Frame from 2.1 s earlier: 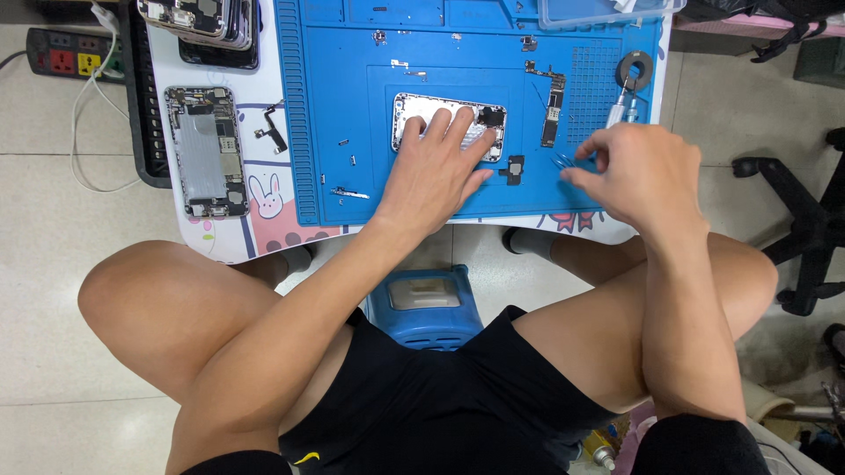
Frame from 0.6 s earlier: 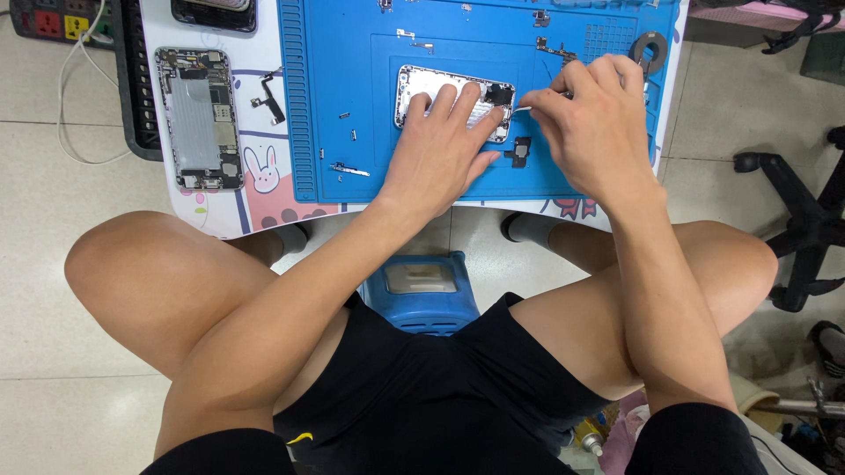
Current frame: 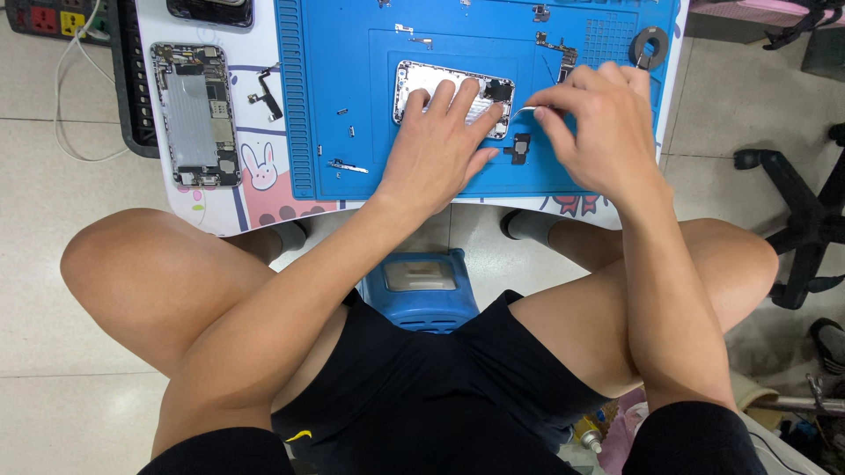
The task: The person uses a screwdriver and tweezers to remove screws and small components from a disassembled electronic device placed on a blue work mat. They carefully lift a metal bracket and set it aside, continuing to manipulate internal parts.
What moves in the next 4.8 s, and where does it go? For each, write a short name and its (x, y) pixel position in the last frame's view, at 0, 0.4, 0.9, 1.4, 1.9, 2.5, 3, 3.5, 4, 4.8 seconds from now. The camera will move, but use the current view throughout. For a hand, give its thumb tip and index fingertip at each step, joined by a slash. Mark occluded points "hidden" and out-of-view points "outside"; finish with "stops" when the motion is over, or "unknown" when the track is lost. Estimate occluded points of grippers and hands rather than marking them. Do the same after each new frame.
curved metal tweezers: (565, 106) (564, 94) (559, 97) (570, 95) (539, 104) (530, 105) (529, 105) (534, 103) (538, 93) (542, 88)
left hand: (494, 150)/(497, 100) (495, 151)/(493, 102) (495, 153)/(497, 101) (498, 153)/(497, 102) (503, 151)/(487, 97) (488, 145)/(490, 118) (486, 146)/(491, 120) (484, 141)/(491, 121) (487, 140)/(493, 117) (480, 137)/(487, 100)
right hand: (536, 107)/(530, 104) (542, 96)/(539, 87) (537, 96)/(531, 89) (535, 95)/(547, 80) (509, 106)/(521, 104) (510, 108)/(521, 118) (512, 109)/(521, 114) (515, 109)/(522, 116) (519, 92)/(522, 94) (518, 88)/(525, 93)

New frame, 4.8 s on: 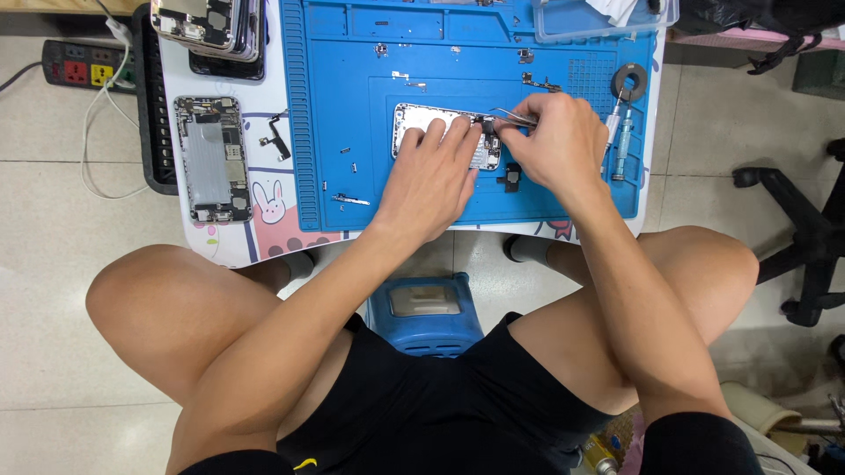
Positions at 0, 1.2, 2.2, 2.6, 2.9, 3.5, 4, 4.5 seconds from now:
silver phone rear housing: (448, 137) (448, 138) (458, 139) (494, 145) (495, 257) (504, 280) (486, 273) (499, 286)
curved metal tweezers: (528, 123) (534, 125) (525, 148) (554, 142) (577, 217) (564, 235) (552, 238) (567, 258)
left hand: (472, 169)/(478, 135) (471, 151)/(468, 126) (475, 159)/(479, 115) (521, 159)/(540, 97) (508, 228)/(520, 178) (524, 265)/(523, 215) (493, 226)/(506, 192) (517, 242)/(528, 214)
right hand: (506, 123)/(513, 128) (515, 122)/(512, 133) (508, 153)/(515, 151) (531, 144)/(537, 149) (548, 208)/(539, 210) (536, 236)/(529, 226) (530, 237)/(513, 222) (548, 253)/(531, 227)

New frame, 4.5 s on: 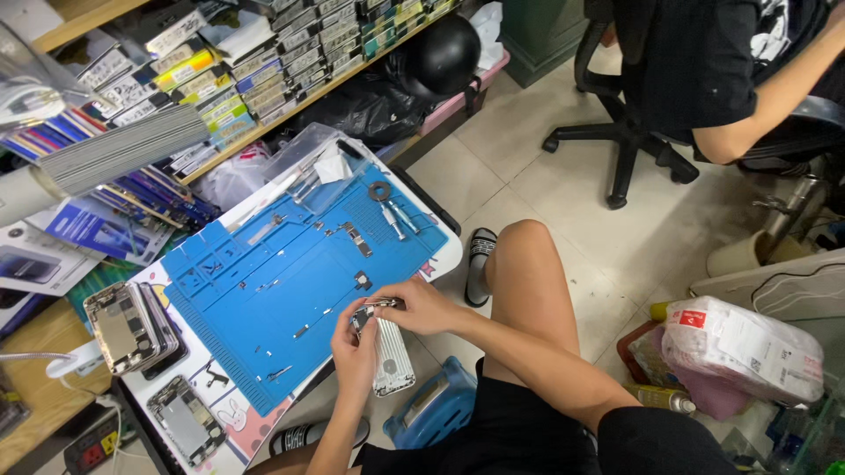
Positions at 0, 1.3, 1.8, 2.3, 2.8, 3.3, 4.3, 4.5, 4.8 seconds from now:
silver phone rear housing: (383, 348) (443, 332) (410, 335) (327, 317) (306, 310) (291, 313) stops
curved metal tweezers: (392, 303) (470, 290) (436, 292) (349, 271) (324, 264) (315, 261) (301, 272) stops
left hand: (371, 317)/(369, 298) (437, 299)/(439, 278) (406, 305)/(398, 282) (325, 294)/(310, 263) (292, 293)/(282, 267) (281, 298)/(264, 274) (270, 300)/(248, 285) (268, 298)/(249, 282) (272, 297)/(254, 281)
right hand: (374, 310)/(364, 305) (443, 289)/(438, 279) (412, 293)/(411, 285) (340, 283)/(328, 272) (309, 276)/(305, 268) (298, 265)/(293, 260) (294, 273)/(286, 271) (292, 275)/(283, 274) (295, 277)/(285, 278)

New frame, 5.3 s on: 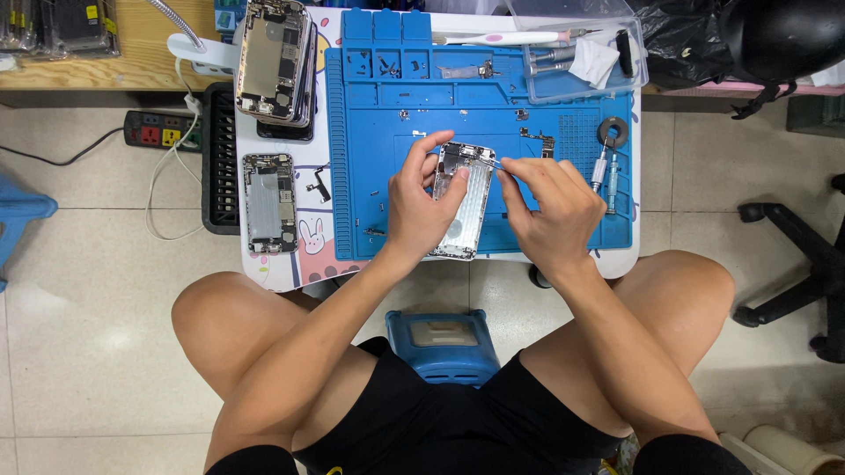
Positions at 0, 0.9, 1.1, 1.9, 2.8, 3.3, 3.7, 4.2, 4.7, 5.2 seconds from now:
silver phone rear housing: (461, 201) (456, 208) (458, 209) (456, 216) (479, 219) (476, 219) (473, 209) (458, 207) (441, 198) (432, 168)
curved metal tweezers: (526, 173) (519, 171) (518, 172) (517, 174) (511, 165) (509, 169) (505, 153) (527, 160) (670, 161) (645, 165)
left hand: (465, 171)/(459, 132) (460, 173)/(456, 145) (460, 173)/(455, 147) (456, 175)/(457, 158) (469, 180)/(478, 158) (464, 178)/(475, 165) (463, 182)/(464, 146) (457, 174)/(454, 145) (447, 169)/(444, 133) (447, 152)/(476, 133)
right hand: (505, 167)/(497, 165) (506, 165)/(504, 165) (508, 166)/(505, 162) (509, 168)/(511, 156) (485, 173)/(482, 173) (484, 175)/(482, 183) (481, 163)/(472, 168) (539, 151)/(509, 157) (659, 159)/(655, 144) (640, 172)/(643, 169)

